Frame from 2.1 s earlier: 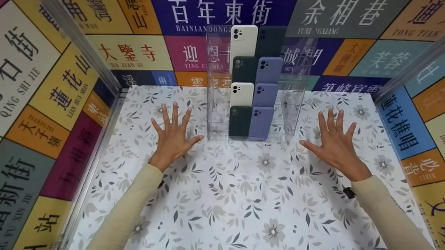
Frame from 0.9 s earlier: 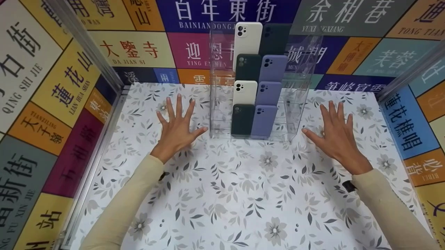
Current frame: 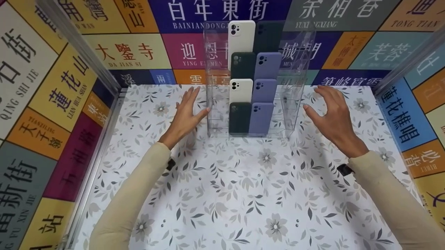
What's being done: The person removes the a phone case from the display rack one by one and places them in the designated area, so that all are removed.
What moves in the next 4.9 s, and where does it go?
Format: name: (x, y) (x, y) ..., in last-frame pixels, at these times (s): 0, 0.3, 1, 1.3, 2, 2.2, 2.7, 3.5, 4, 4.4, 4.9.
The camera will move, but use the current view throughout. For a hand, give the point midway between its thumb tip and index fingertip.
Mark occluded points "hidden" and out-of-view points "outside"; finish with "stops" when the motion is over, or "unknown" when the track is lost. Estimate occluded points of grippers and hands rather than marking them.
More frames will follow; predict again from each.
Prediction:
left hand: (209, 94) (209, 85) (212, 71) (214, 70) (213, 66) (213, 66) (214, 69) stops
right hand: (314, 95) (311, 89) (300, 78) (293, 76) (281, 86) (279, 89) (275, 97) (271, 106) stops

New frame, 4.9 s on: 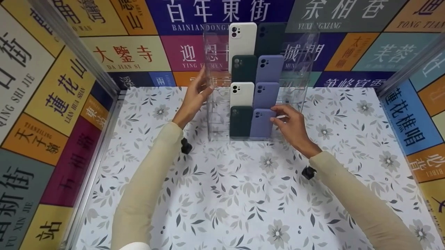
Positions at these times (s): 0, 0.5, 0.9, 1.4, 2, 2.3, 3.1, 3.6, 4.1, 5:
purple phone case: (262, 124) (264, 121) (266, 119) (260, 122) (244, 137) (237, 140) (219, 148) (209, 153) (200, 159) (192, 166)
right hand: (276, 111) (278, 109) (279, 110) (275, 112) (259, 123) (252, 125) (231, 130) (218, 133) (210, 138) (203, 146)

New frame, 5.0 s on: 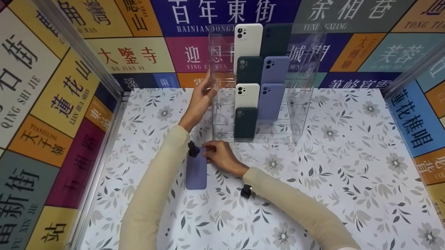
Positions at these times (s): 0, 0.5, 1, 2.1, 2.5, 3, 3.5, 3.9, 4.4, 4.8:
right hand: (207, 147) (208, 146) (213, 148) (245, 134) (257, 124) (264, 113) (264, 109) stops

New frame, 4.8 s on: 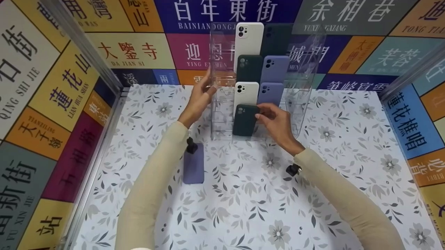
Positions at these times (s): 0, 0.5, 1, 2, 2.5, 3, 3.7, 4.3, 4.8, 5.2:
dark green phone case: (245, 120) (249, 121) (248, 135) (241, 150) (233, 154) (227, 159) (220, 163) (214, 163) stops
right hand: (261, 108) (265, 108) (262, 122) (255, 134) (247, 136) (240, 140) (233, 144) (227, 144) stops

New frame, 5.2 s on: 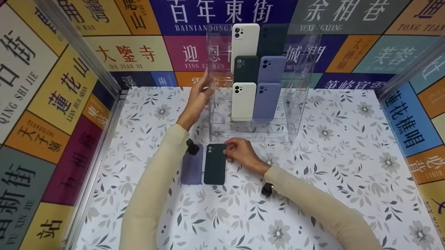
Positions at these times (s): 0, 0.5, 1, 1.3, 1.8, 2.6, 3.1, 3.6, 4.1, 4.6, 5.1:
right hand: (228, 145) (232, 144) (246, 140) (254, 135) (267, 128) (287, 104) (286, 91) (285, 86) (283, 85) (282, 86) (289, 86)

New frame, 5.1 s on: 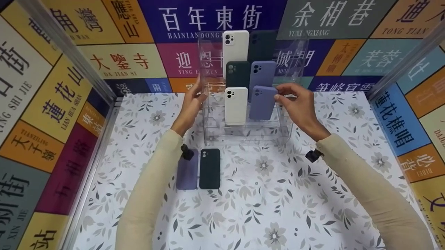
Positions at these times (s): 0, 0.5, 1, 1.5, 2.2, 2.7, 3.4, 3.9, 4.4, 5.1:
purple phone case: (263, 103) (269, 109) (268, 118) (262, 128) (254, 141) (248, 151) (240, 159) (237, 164) (234, 167) (232, 167)
right hand: (279, 90) (286, 95) (284, 104) (277, 115) (268, 127) (261, 133) (252, 140) (249, 143) (246, 147) (243, 147)

